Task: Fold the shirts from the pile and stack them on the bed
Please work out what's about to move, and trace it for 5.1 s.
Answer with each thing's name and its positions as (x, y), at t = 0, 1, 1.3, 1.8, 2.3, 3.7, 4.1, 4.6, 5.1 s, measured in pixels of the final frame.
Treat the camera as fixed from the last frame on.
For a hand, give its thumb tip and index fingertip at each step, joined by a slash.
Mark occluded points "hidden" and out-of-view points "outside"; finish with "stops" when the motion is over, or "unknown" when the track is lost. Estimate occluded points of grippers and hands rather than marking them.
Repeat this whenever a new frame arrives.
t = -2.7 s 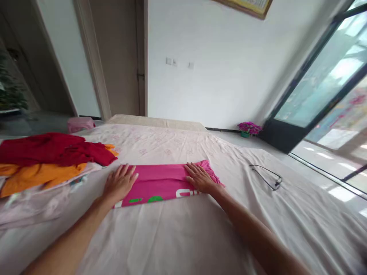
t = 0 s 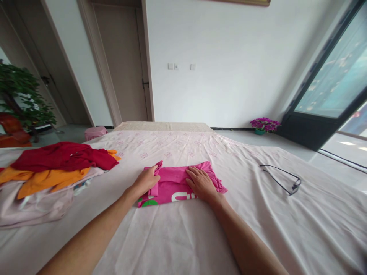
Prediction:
pink printed T-shirt: (178, 184) (181, 182) (179, 183) (180, 183) (153, 186) stops

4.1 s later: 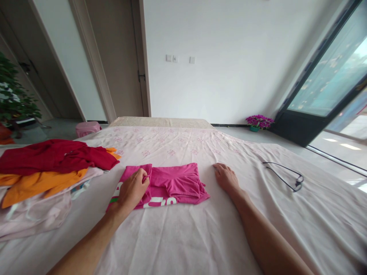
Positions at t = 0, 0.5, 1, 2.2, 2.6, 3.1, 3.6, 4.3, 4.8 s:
pink printed T-shirt: (161, 186) (161, 186) (161, 186) (158, 186) (156, 188) (176, 185) (186, 180) (186, 182) (185, 183)
left hand: (147, 177)/(146, 177) (150, 180)/(148, 178) (148, 181)/(149, 179) (127, 176)/(122, 171) (135, 179)/(133, 177) (169, 164)/(168, 159) (188, 193)/(184, 173) (169, 198)/(178, 190) (173, 204)/(180, 204)
right hand: (217, 171)/(213, 166) (217, 171)/(213, 166) (217, 171)/(213, 166) (194, 170)/(192, 158) (168, 191)/(164, 178) (167, 167)/(165, 166) (190, 174)/(189, 169) (198, 176)/(198, 167) (197, 195)/(194, 193)

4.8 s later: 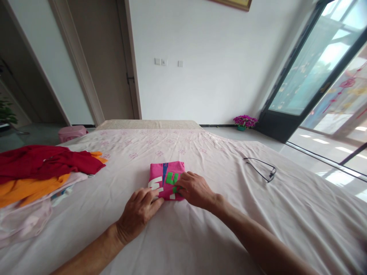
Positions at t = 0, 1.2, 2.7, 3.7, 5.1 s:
left hand: (156, 200)/(163, 200) (155, 199)/(157, 201) (168, 182)/(168, 170) (145, 204)/(152, 195) (171, 177)/(170, 167)
right hand: (180, 191)/(177, 189) (192, 197)/(185, 196) (170, 177)/(170, 167) (161, 202)/(162, 197) (177, 179)/(177, 168)

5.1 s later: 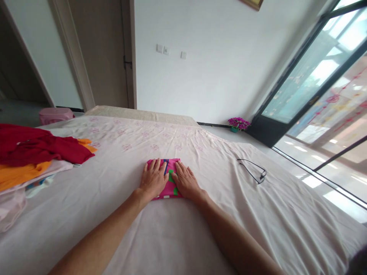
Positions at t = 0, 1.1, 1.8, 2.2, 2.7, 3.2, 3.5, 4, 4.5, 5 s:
pink printed T-shirt: (168, 179) (169, 178) (168, 178) (168, 178) (165, 179) (165, 179) (164, 179) (179, 160) (193, 150) (192, 149)
left hand: (167, 173)/(166, 163) (167, 183)/(169, 169) (166, 182)/(168, 168) (169, 186)/(170, 170) (165, 183)/(159, 166) (135, 177)/(135, 163) (135, 178)/(135, 165) (136, 178)/(136, 165) (137, 178)/(138, 165) (137, 178)/(139, 165)
right hand: (173, 176)/(174, 164) (177, 160)/(176, 162) (179, 158)/(178, 162) (178, 158)/(178, 157) (168, 170)/(164, 165) (178, 167)/(178, 170) (170, 170)/(173, 173) (183, 149)/(182, 150) (198, 144)/(198, 146) (198, 148)/(199, 144)

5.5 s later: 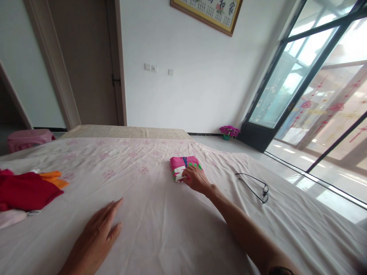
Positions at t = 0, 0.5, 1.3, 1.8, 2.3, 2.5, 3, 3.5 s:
dark red shirt: (23, 190) (23, 190) (23, 190) outside outside (72, 223) (103, 222) (102, 221)
left hand: (118, 221)/(122, 201) (120, 221)/(126, 205) (116, 222)/(126, 204) outside (16, 164)/(28, 155) (92, 206)/(104, 195) (82, 217)/(86, 203) (82, 218)/(86, 204)
right hand: (184, 178)/(184, 177) (188, 168)/(185, 168) (178, 169)/(179, 162) (161, 203)/(161, 190) stops

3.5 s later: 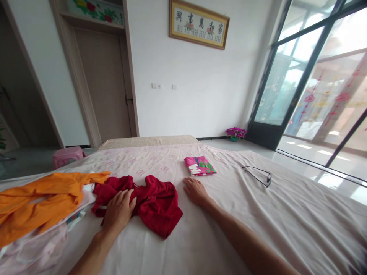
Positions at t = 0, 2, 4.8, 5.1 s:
dark red shirt: (144, 202) (153, 212) stops
left hand: (133, 198)/(133, 190) (103, 192)/(106, 186) (134, 193)/(135, 188) (134, 192)/(135, 188)
right hand: (185, 187)/(182, 182) (187, 186)/(182, 181) (200, 163)/(197, 159) (209, 173)/(203, 169)

